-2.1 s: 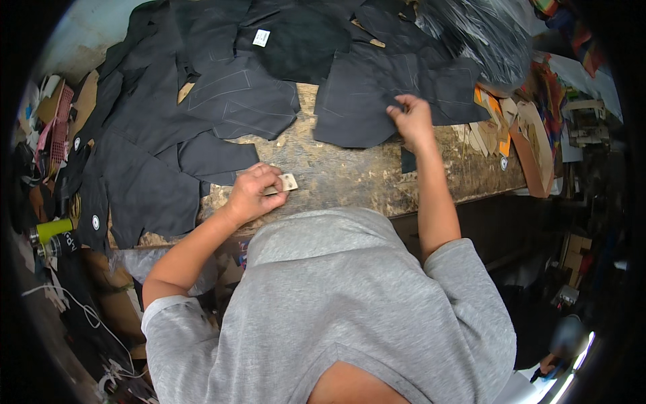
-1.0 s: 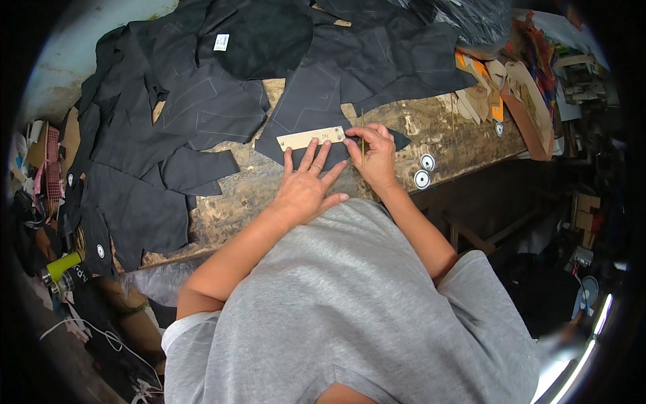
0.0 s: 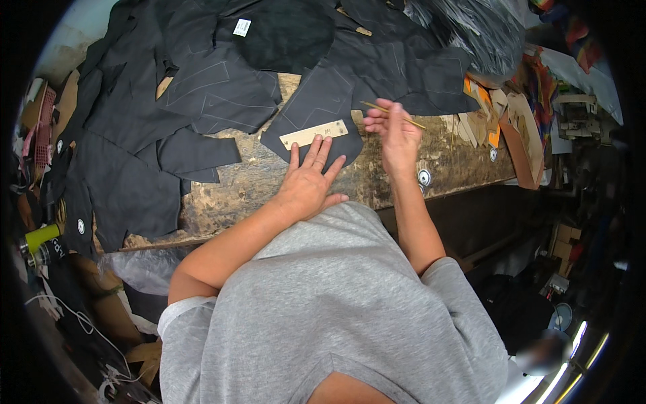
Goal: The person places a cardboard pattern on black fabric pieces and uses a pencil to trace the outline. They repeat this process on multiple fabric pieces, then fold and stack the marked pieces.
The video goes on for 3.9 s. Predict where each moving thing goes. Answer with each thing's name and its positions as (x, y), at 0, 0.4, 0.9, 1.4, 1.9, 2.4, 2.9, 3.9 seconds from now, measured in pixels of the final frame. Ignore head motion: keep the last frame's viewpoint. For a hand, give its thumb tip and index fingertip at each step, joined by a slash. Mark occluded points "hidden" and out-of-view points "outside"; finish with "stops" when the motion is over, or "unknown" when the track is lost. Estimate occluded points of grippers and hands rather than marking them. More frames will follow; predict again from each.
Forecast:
cardboard pattern strip: (313, 134) (314, 135) (316, 135) (315, 135) (315, 136) (313, 136) (322, 149) (322, 151)
thin yellow pencil: (394, 115) (312, 131) (298, 125) (361, 114) (349, 135) (331, 135) (374, 153) (329, 149)
left hand: (345, 199)/(340, 157) (345, 200)/(335, 162) (345, 203)/(336, 165) (343, 194)/(335, 151) (342, 114)/(329, 120) (337, 98)/(321, 112) (357, 199)/(341, 158) (363, 210)/(340, 181)
right hand: (384, 106)/(372, 101) (298, 143)/(300, 145) (282, 134)/(288, 138) (349, 112)/(350, 113) (334, 139)/(334, 139) (321, 138)/(320, 138) (362, 148)/(363, 136) (314, 159)/(312, 158)

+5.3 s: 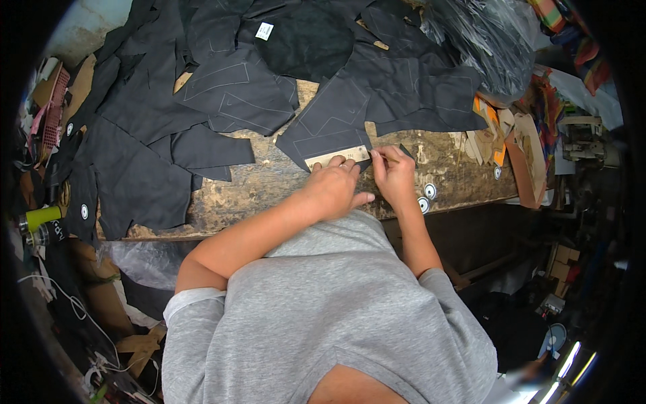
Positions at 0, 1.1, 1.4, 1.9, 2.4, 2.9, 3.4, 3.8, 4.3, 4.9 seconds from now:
cardboard pattern strip: (336, 158) (336, 165) (310, 169) (275, 172) (273, 175) (274, 174) (245, 164) (309, 149) (322, 149) (325, 151)
thin yellow pencil: (384, 151) (385, 156) (377, 158) (377, 139) (323, 143) (445, 108) (320, 149) (406, 154) (378, 138) (315, 140)
black fabric piece with rounded end: (331, 116) (331, 116) (331, 116) (332, 121) (277, 123) (243, 91) stops
wide irregular black fabric piece: (429, 93) (429, 93) (429, 93) (429, 93) (429, 93) (419, 96) (379, 121) (373, 119) (369, 115) (369, 115)
left hand: (370, 198)/(352, 167) (327, 176)/(329, 158) (301, 179)/(304, 166) (268, 181)/(272, 174) (278, 184)/(268, 176) (277, 185)/(268, 177) (254, 173)/(243, 167) (321, 185)/(314, 156) (359, 219)/(356, 172) (361, 215)/(348, 183)
right hand: (375, 151)/(376, 153) (369, 152)/(370, 156) (361, 153)/(364, 156) (365, 135)/(365, 137) (322, 147)/(323, 145) (428, 107)/(442, 97) (320, 161)/(318, 152) (392, 150)/(392, 141) (365, 134)/(357, 129) (300, 149)/(299, 147)

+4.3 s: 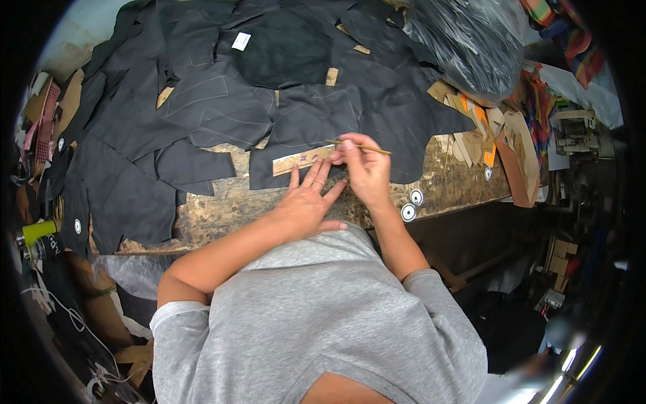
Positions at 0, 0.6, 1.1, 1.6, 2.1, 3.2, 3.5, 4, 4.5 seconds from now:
cardboard pattern strip: (304, 160) (307, 161) (306, 159) (312, 159) (307, 157) (280, 183) (287, 177) (276, 182) (269, 186)
thin yellow pencil: (359, 146) (296, 150) (350, 142) (355, 151) (299, 171) (378, 150) (352, 154) (346, 157) (371, 150)
left hand: (343, 229)/(339, 181) (345, 225)/(332, 192) (344, 214)/(333, 172) (338, 155)/(333, 143) (338, 133)/(328, 149) (301, 220)/(303, 186) (308, 221)/(310, 185) (299, 225)/(297, 191) (283, 222)/(284, 196)
right hand: (346, 142)/(337, 138) (281, 160)/(280, 159) (338, 142)/(338, 143) (346, 148)/(345, 149) (285, 177)/(287, 174) (363, 141)/(362, 145) (337, 148)/(334, 151) (330, 154)/(332, 158) (364, 146)/(360, 151)

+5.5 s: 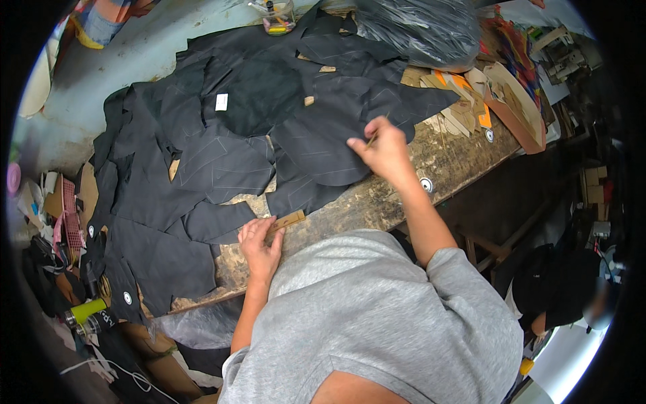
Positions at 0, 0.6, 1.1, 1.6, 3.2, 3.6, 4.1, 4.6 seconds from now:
cardboard pattern strip: (283, 222) (282, 222) (280, 222) (282, 222) (287, 225) (293, 220) (295, 217) (298, 217)
thin yellow pencil: (370, 141) (355, 139) (319, 84) (418, 123) hidden (374, 125) (276, 156) (267, 138)
wide irregular black fabric piece: (341, 131) (330, 127) (342, 77) (375, 101) (355, 76) (373, 117) (376, 93) (376, 93)
right hand: (352, 141)/(369, 130) (326, 137)/(348, 129) (314, 94)/(308, 91) (407, 116)/(417, 110) (417, 39)/(420, 29) (355, 146)/(362, 118) (265, 165)/(273, 152) (261, 163)/(267, 156)

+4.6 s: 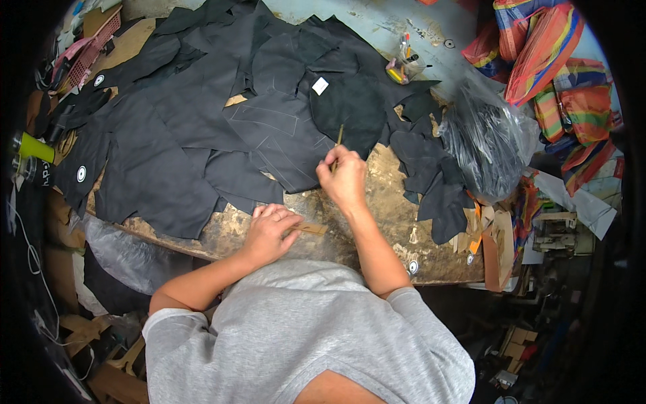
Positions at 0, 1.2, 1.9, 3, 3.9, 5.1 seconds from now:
cardboard pattern strip: (304, 227) (296, 225) (298, 225) (331, 223) (465, 225) (465, 225)
thin yellow pencil: (337, 149) (487, 141) hidden (365, 228) hidden hidden
black fabric piece with rounded end: (280, 139) (420, 123) (432, 163) hidden hidden hidden
black fabric piece with traced outlines: hidden (290, 139) (301, 146) (447, 198) hidden hidden
stack of marked black fabric pieces: hidden hidden hidden (443, 197) (428, 181) (412, 156)
left hand: (298, 233)/(300, 220) (293, 233)/(295, 218) (294, 232)/(295, 219) (323, 223)/(326, 213) (417, 241)/(437, 197) (396, 161)/(393, 158)
right hand: (316, 164)/(326, 163) (466, 138)/(474, 136) (329, 166)/(336, 164) (355, 229)/(365, 209) (435, 229)/(447, 239) (441, 187)/(447, 201)

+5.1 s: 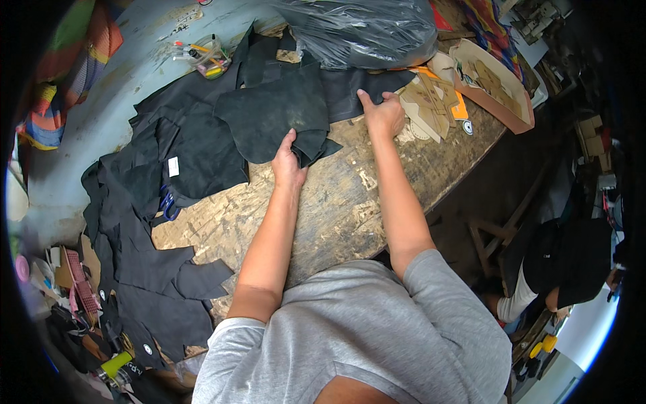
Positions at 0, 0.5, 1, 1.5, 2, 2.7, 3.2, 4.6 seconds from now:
thin yellow pencil: hidden hidden (391, 207) (370, 188) (343, 163) (352, 128) (357, 107) hidden
stack of marked black fabric pieces: (298, 109) (293, 123) (334, 148) (348, 174) (299, 145) (275, 163) (281, 170) outside
left hand: (291, 129)/(291, 125) (259, 147)/(255, 139) (346, 209)/(350, 180) (348, 232)/(372, 199) (293, 158)/(308, 160) (268, 176)/(255, 150) (287, 168)/(264, 147) (310, 39)/(318, 26)
right hand: (362, 95)/(385, 98) (385, 160)/(401, 162) (385, 209)/(398, 204) (401, 212)/(403, 199) (334, 192)/(332, 172) (291, 168)/(285, 144) (376, 84)/(362, 100) outside

